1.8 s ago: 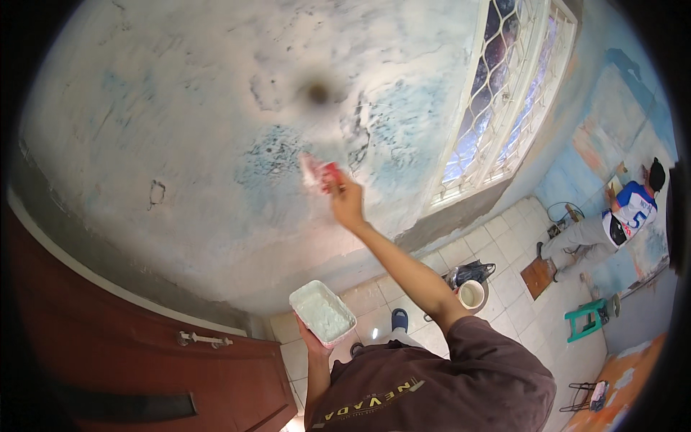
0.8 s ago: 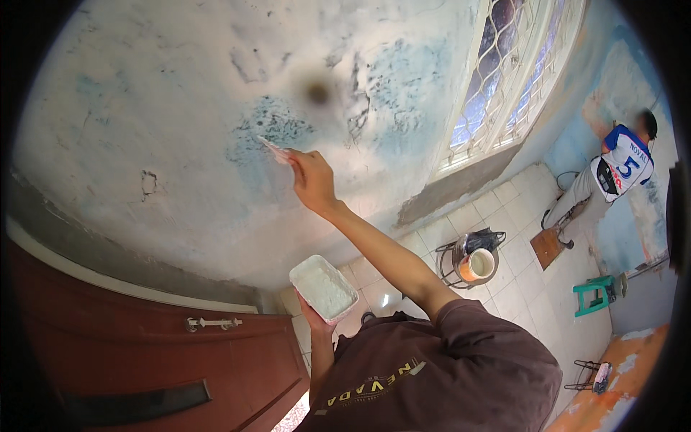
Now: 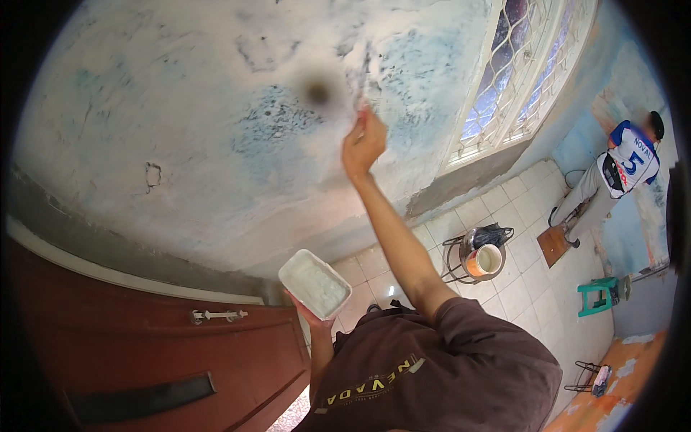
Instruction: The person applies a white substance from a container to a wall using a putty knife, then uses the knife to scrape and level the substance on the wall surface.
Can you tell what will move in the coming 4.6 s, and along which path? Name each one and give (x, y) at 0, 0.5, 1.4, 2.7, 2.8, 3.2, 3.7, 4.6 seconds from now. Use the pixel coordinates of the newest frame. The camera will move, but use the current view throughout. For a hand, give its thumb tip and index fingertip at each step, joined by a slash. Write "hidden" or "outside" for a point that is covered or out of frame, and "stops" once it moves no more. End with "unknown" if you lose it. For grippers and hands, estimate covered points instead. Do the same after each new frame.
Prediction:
red putty knife: (362, 111) (369, 143) (317, 157) (393, 120) (406, 118) (354, 109) (345, 151) (275, 154)
right hand: (361, 117)/(366, 103) (376, 143)/(372, 138) (325, 162)/(323, 152) (394, 126)/(391, 121) (409, 122)/(406, 118) (351, 120)/(354, 107) (349, 155)/(346, 151) (288, 158)/(288, 151)

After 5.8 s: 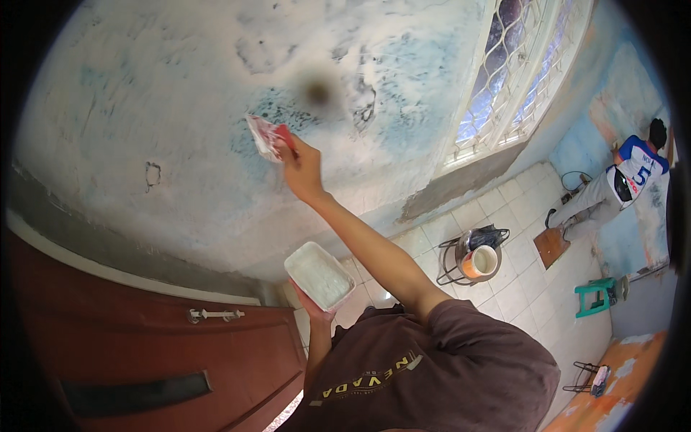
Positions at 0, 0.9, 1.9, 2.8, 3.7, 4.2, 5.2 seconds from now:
white rectangular putty tub: (320, 276) (320, 273) (333, 267) (332, 260) (323, 270) (336, 243) (319, 281)
red putty knife: (271, 138) (329, 68) (421, 34) (471, 51) (339, 45) outside outside
left hand: (291, 279)/(311, 258) (292, 278)/(311, 255) (303, 269)/(324, 249) (304, 263)/(324, 244) (296, 275)/(313, 253) (306, 248)/(326, 227) (292, 286)/(309, 265)
right hand: (284, 142)/(279, 133) (322, 73)/(330, 52) (423, 36)/(424, 29) (476, 51)/(471, 53) (348, 42)/(342, 47) outside outside

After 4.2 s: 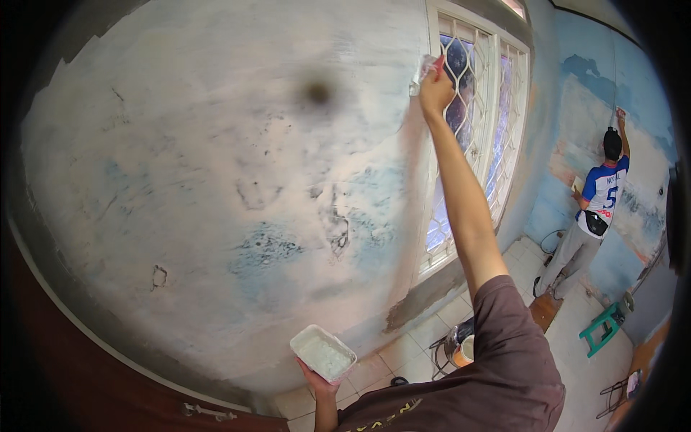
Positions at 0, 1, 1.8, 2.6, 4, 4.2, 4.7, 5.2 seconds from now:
white rectangular putty tub: (323, 353) (310, 386) (308, 382) (326, 376) (349, 369) (348, 370) (345, 373) (357, 365)
red putty knife: (429, 73) (377, 91) (212, 126) (340, 363) (349, 366) (346, 367) (346, 370) (356, 367)
left hand: (295, 358)/(313, 340) (285, 391)/(299, 373) (283, 389)/(298, 370) (294, 376)/(309, 360) (315, 371)/(337, 355) (315, 372)/(337, 356) (315, 371)/(338, 357) (317, 368)/(346, 352)
right hand: (432, 68)/(432, 70) (384, 84)/(378, 85) (218, 138)/(214, 132) (345, 360)/(343, 360) (354, 368)/(361, 369) (350, 372)/(357, 373) (354, 376)/(358, 375) (362, 374)/(368, 376)

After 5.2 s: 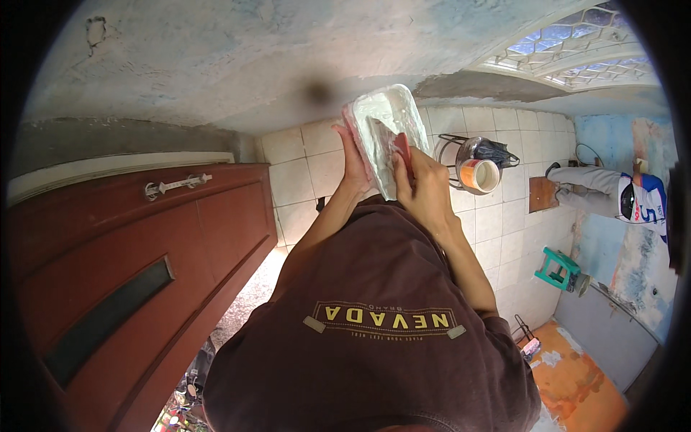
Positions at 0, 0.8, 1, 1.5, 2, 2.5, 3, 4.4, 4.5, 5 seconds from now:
white rectangular putty tub: (387, 136) (366, 139) (373, 144) (372, 135) (389, 147) (416, 152) (457, 169) (458, 181) (460, 181) (462, 177)
red putty knife: (393, 145) (382, 142) (403, 131) (423, 129) (410, 145) (445, 154) (467, 174) (467, 182) (469, 182) (472, 179)
small clear plastic cup: hidden hidden hidden hidden hidden hidden hidden (468, 178) (470, 177) (492, 179)
left hand: (330, 124)/(375, 109) (322, 130)/(367, 117) (323, 128)/(376, 111) (320, 123)/(372, 105) (338, 125)/(394, 122) (386, 125)/(419, 126) (437, 150)/(454, 153) (444, 166)/(453, 167) (447, 165)/(455, 166) (446, 161)/(462, 164)
right hand: (399, 159)/(405, 165) (393, 155)/(398, 157) (407, 140)/(407, 140) (423, 140)/(422, 141) (414, 152)/(423, 143) (456, 170)/(473, 151) (504, 195)/(505, 192) (472, 179)/(472, 172) (472, 179)/(473, 172) (496, 182)/(495, 173)

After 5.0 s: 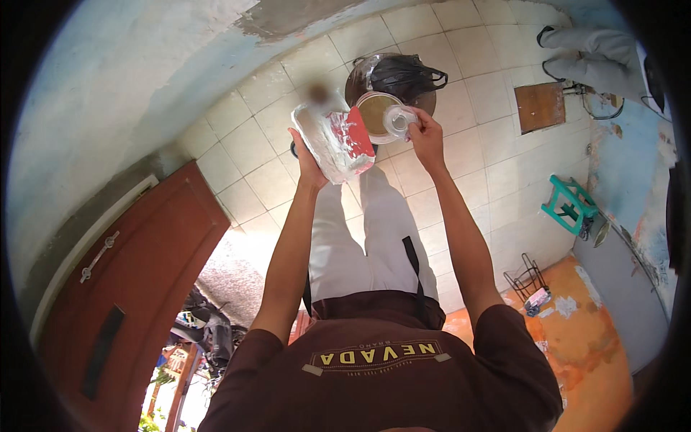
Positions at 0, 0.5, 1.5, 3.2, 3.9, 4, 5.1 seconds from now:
white rectangular putty tub: (331, 137) (351, 130) (362, 124) (320, 171) (282, 198) (281, 198) (204, 243)
red putty knife: (352, 134) (365, 124) (376, 114) (344, 163) (284, 214) (280, 214) (198, 259)
small clear plastic cup: (399, 121) (377, 138) (373, 136) hidden hidden hidden hidden
left hand: (289, 129)/(332, 115) (303, 117)/(351, 104) (314, 109)/(368, 97) (261, 164)/(312, 133) (192, 216)/(259, 136) (191, 217)/(255, 139) (162, 244)/(206, 209)
right hand: (407, 124)/(403, 110) (389, 138)/(381, 114) (388, 142)/(373, 112) (369, 151)/(365, 132) (310, 242)/(324, 230) (298, 241)/(313, 229) (206, 275)/(217, 272)

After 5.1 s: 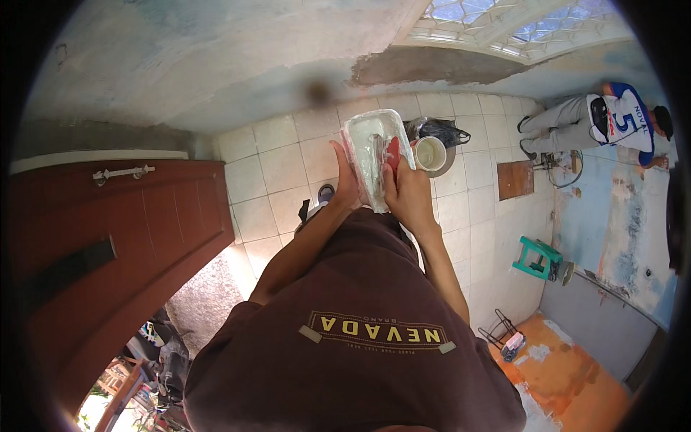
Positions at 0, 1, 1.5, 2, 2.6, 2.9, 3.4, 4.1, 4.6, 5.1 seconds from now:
white rectangular putty tub: (375, 154) (371, 156) (375, 161) (372, 155) (366, 154) (370, 162) (362, 154) (365, 151) (361, 152) (359, 157)
red putty knife: (387, 153) (390, 152) (369, 155) (386, 146) (374, 150) (374, 157) (384, 150) (357, 157) (365, 144) (377, 153)
left hand: (327, 142)/(383, 135) (330, 144)/(371, 133) (331, 142)/(380, 144) (326, 138)/(378, 127) (324, 140)/(367, 130) (326, 141)/(375, 138) (319, 135)/(372, 127) (320, 138)/(367, 134) (317, 131)/(365, 127) (314, 137)/(363, 127)
right hand: (387, 167)/(393, 170) (388, 161)/(391, 165) (375, 172)/(384, 168) (391, 162)/(399, 169) (374, 167)/(381, 167) (375, 173)/(383, 173) (385, 165)/(392, 169) (364, 174)/(372, 174) (370, 162)/(378, 163) (377, 164)/(384, 169)

